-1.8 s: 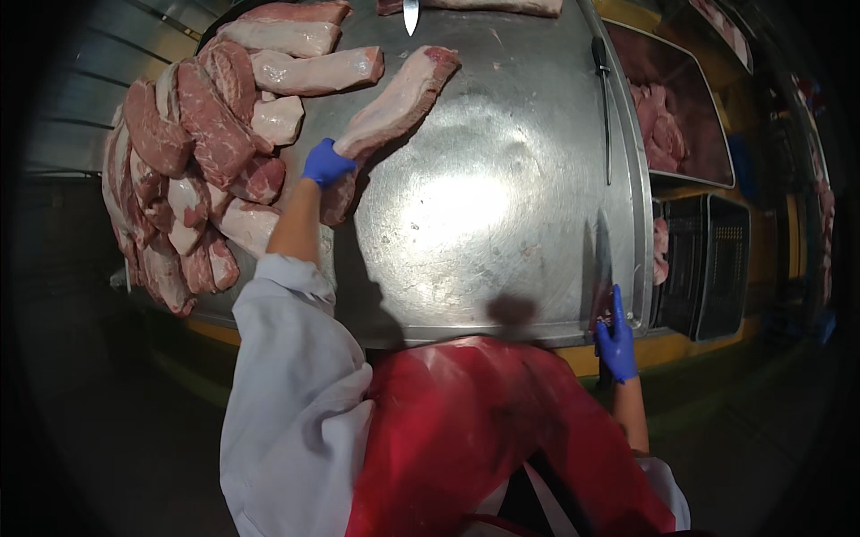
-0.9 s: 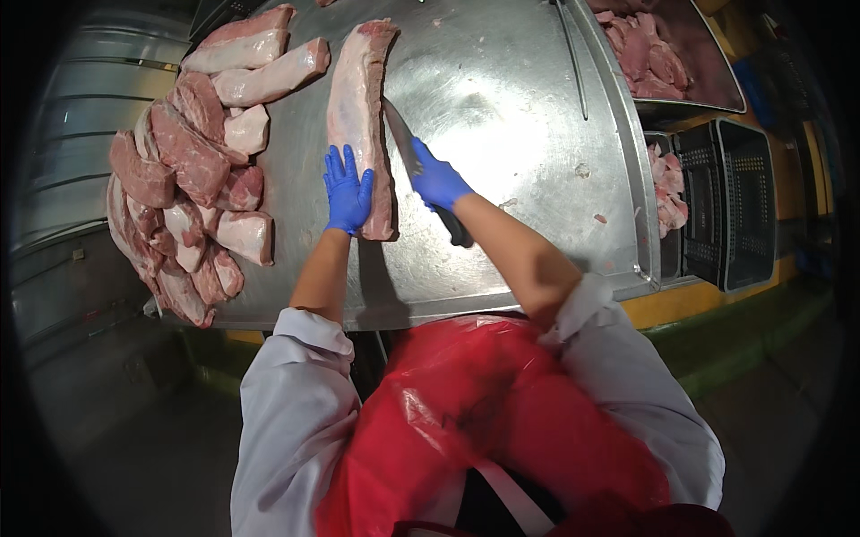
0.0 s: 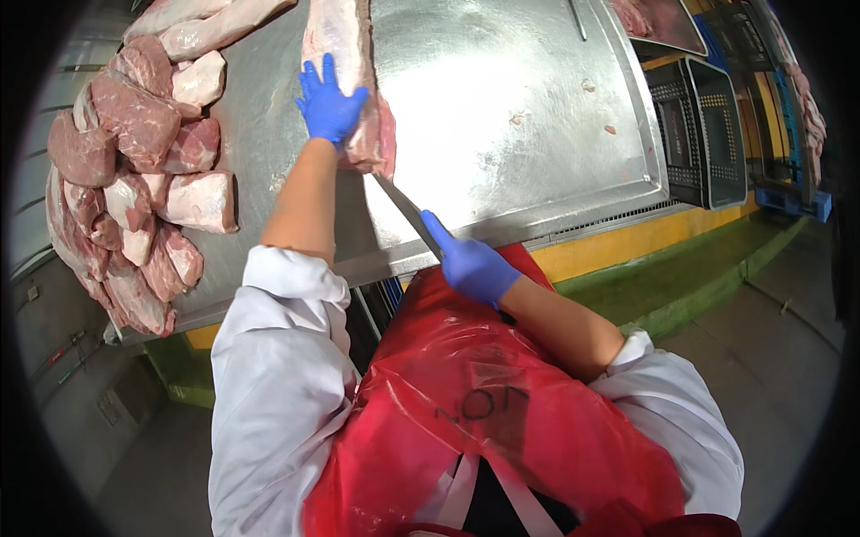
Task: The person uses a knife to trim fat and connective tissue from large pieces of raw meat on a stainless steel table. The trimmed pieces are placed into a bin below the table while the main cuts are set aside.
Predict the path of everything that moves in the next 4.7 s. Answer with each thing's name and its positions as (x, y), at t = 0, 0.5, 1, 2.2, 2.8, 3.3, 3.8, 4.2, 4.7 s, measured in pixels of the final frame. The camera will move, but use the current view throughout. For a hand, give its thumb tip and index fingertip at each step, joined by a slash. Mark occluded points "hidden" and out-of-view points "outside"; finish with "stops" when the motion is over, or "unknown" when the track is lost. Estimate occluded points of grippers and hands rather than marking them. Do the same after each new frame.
black-handled butcher knife: (433, 239) (383, 175) (513, 234) (615, 165) (616, 159) (549, 62) (512, 68) (486, 72) (460, 129)
long pork loin: (341, 60) (321, 58) (314, 52) (334, 26) (363, 83) (370, 96) (367, 97) (371, 95) (387, 90)
left hand: (366, 89)/(327, 55) (313, 89)/(301, 75) (355, 117)/(345, 87) outside (494, 46)/(488, 36) (477, 44)/(459, 37) (501, 48)/(481, 35) (509, 42)/(487, 29) (535, 40)/(515, 32)
right hand: (449, 263)/(435, 211) (382, 188)/(389, 144) (535, 253)/(511, 212) (622, 210)/(632, 165) (620, 195)/(633, 154) (547, 86)/(559, 50) (515, 91)/(515, 45) (486, 82)/(479, 67) (473, 167)/(463, 156)

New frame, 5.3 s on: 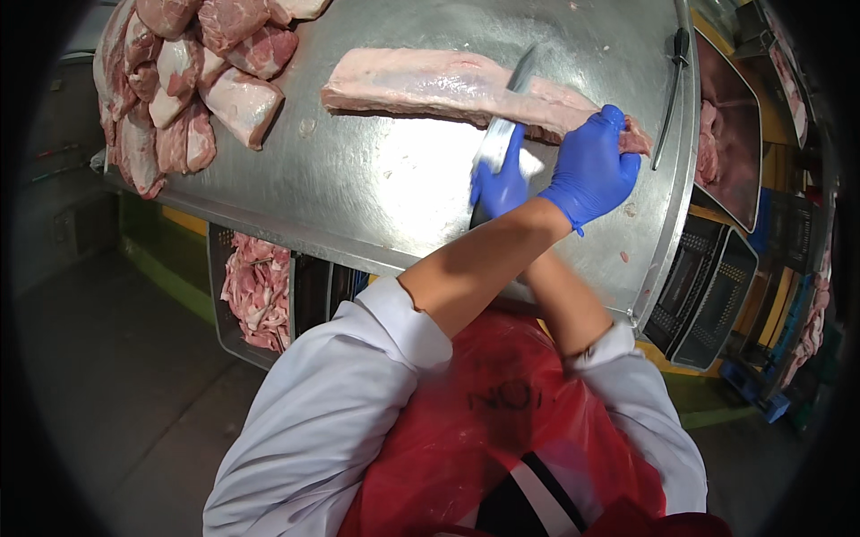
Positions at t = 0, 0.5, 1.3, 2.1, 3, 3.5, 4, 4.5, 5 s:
black-handled butcher knife: (493, 145) (453, 141) (367, 128) (365, 202) (504, 240) (455, 198) (579, 153) (654, 197) (551, 254)
wide strip of pork fat: (544, 107) (540, 115) (524, 125) (732, 201) (538, 172) (555, 195) (545, 179) (531, 188) (509, 191)
short pink meat offcut: hidden hidden hidden hidden (407, 194) (488, 251) (227, 290) hidden hidden
left hand: (633, 145)/(623, 128) (651, 171)/(639, 145) (712, 258)/(719, 220) (689, 291)/(721, 284) (402, 200)/(387, 185) (477, 265)/(474, 244) (240, 306)/(219, 297) (539, 236)/(533, 211) (501, 235)/(496, 223)
right hand: (482, 163)/(521, 131) (439, 164)/(469, 125) (355, 142)/(365, 117) (383, 247)/(361, 195) (539, 267)/(505, 230) (479, 231)/(463, 213) (583, 176)/(590, 140) (646, 218)/(668, 180) (572, 284)/(560, 242)

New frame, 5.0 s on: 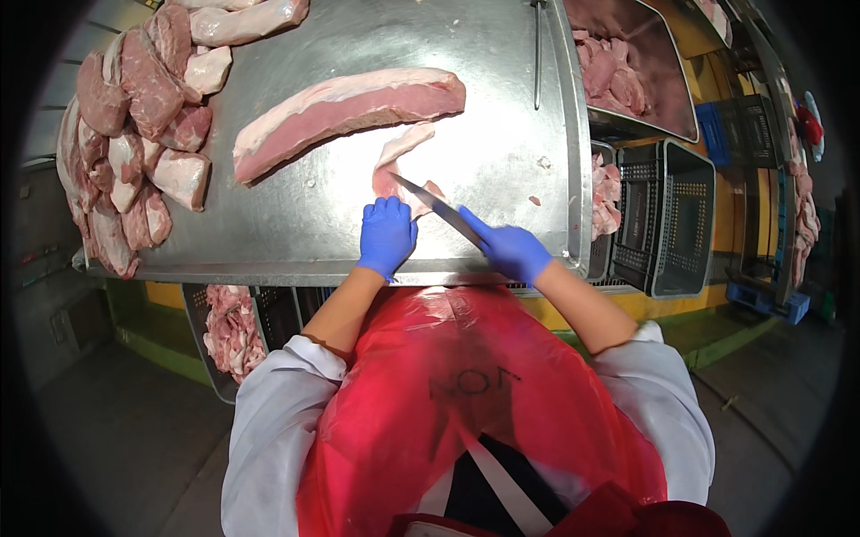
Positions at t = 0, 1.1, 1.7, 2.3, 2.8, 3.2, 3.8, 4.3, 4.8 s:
black-handled butcher knife: (460, 223) (513, 226) (485, 186) (407, 179) (454, 195) (567, 204) (470, 112) (439, 156) (500, 214)
long pork loin: (345, 109) (345, 109) (345, 109) (345, 109) (345, 109) (345, 109) (345, 109) (343, 111) (353, 141)
wide strip of pork fat: (394, 177) (343, 175) (389, 198) (386, 199) (576, 230) hidden hidden hidden hidden
small meat scrap: hidden hidden hidden hidden (436, 195) (430, 187) (200, 306) hidden hidden
left hand: (412, 222)/(404, 212) (355, 194)/(347, 191) (381, 205)/(372, 207) (410, 213)/(407, 207) (649, 261)/(669, 231) (432, 206)/(437, 199) (206, 314)/(198, 302) (319, 123)/(318, 90) (365, 135)/(357, 111)
right hand: (492, 245)/(464, 209) (528, 246)/(516, 205) (506, 217)/(492, 171) (440, 198)/(411, 165) (485, 234)/(475, 202) (558, 231)/(579, 198) (466, 128)/(490, 97) (431, 151)/(462, 126) (485, 242)/(514, 204)

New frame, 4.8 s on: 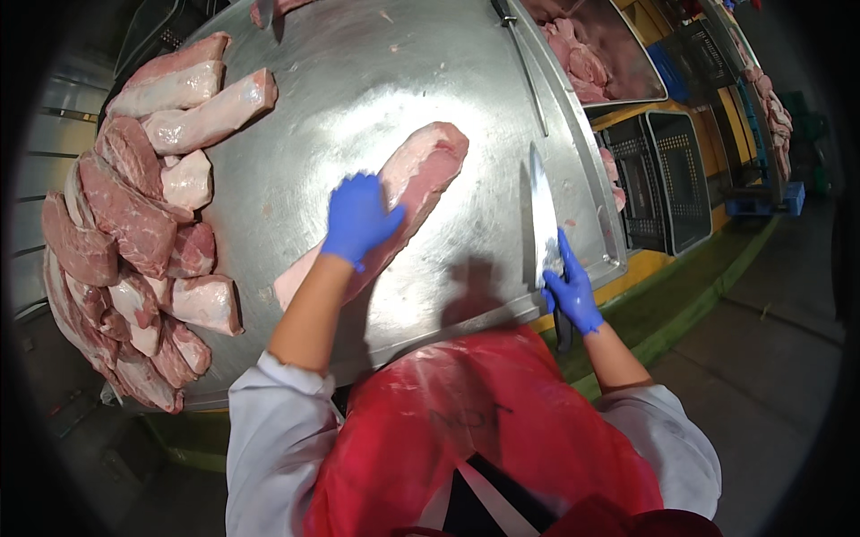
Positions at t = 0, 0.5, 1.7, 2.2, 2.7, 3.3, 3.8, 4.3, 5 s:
black-handled butcher knife: (548, 248) (453, 146) (418, 177) (434, 246) (387, 212) (387, 281) (335, 242) (356, 315) (311, 298)
long pork loin: (380, 219) (370, 212) (363, 207) stops
long thin strip of fat: hidden hidden (378, 142) (381, 138) (370, 118) (333, 147) (320, 145) (259, 202) (198, 275)
left hand: (398, 212)/(379, 189) (413, 137)/(399, 146) (422, 98)/(416, 107) (423, 84)/(417, 92) (414, 65)/(415, 76) (368, 82)/(376, 106) (236, 118)/(256, 138) (44, 312)/(50, 321) unknown
right hand: (544, 278)/(556, 234) (451, 159)/(458, 119) (429, 194)/(419, 152) (444, 256)/(428, 212) (390, 223)/(379, 178) (384, 276)/(370, 228) (343, 269)/(332, 228) (352, 307)/(330, 275) (327, 312)/(308, 275)

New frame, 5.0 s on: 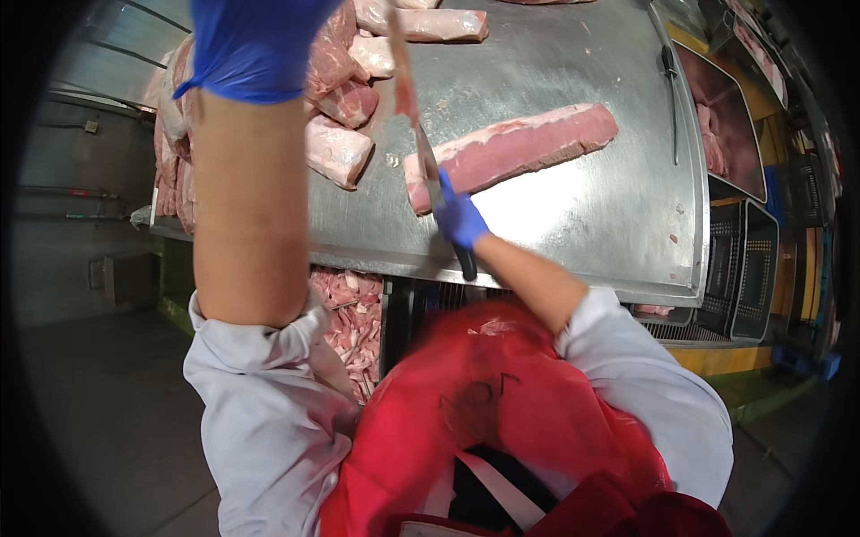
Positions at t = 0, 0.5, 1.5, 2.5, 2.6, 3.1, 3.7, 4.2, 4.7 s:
black-handled butcher knife: (437, 192) (470, 165) (413, 201) (652, 247) (645, 231) (593, 136) (601, 173) (629, 163) (614, 180)
long pork loin: (511, 150) (511, 150) (511, 150) (500, 143) (506, 149) (530, 195) (529, 189) (527, 178) (527, 178)
long thin strip of fat: (403, 74) (364, 190) (371, 146) (738, 246) hidden hidden hidden hidden hidden
right hand: (445, 211)/(445, 172) (468, 168)/(475, 132) (410, 200)/(406, 168) (646, 261)/(653, 239) (640, 248)/(645, 228) (592, 133)/(603, 110) (604, 180)/(606, 149) (628, 175)/(640, 148) (619, 186)/(608, 155)

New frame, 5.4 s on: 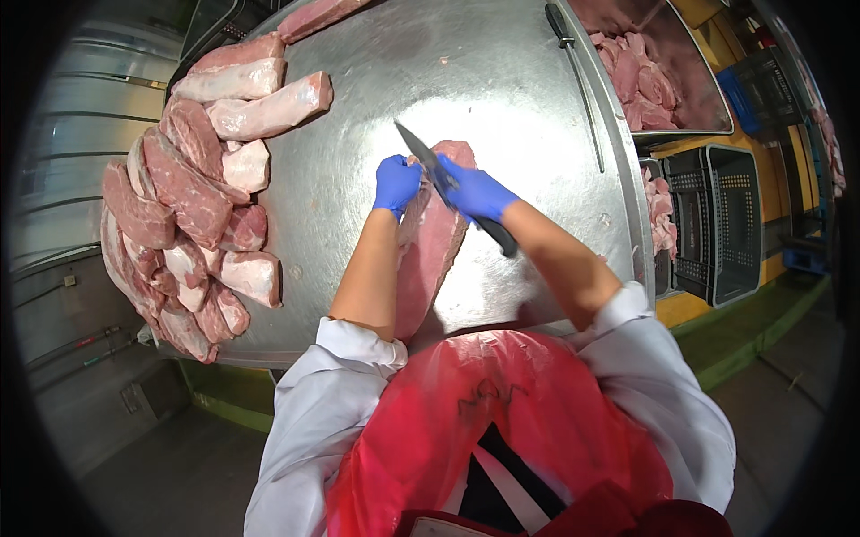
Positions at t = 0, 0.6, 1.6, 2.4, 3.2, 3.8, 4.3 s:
black-handled butcher knife: (450, 185) (454, 201) (427, 210) (416, 272) (428, 340) (384, 350) (382, 313)
long pink strip of connective tissue: hidden hidden (396, 215) (378, 224) (314, 287) (242, 418) (269, 466)
left hand: (416, 163)/(414, 170) (426, 151)/(421, 155) (382, 211)/(382, 199) (370, 177)/(374, 169) (267, 239)/(267, 228) (184, 406)/(171, 405) (208, 479)/(204, 473)
right hand: (457, 194)/(440, 154) (468, 215)/(446, 177) (431, 220)/(419, 183) (417, 279)/(402, 242) (427, 341)/(403, 310) (391, 354)/(367, 323) (383, 319)/(365, 286)

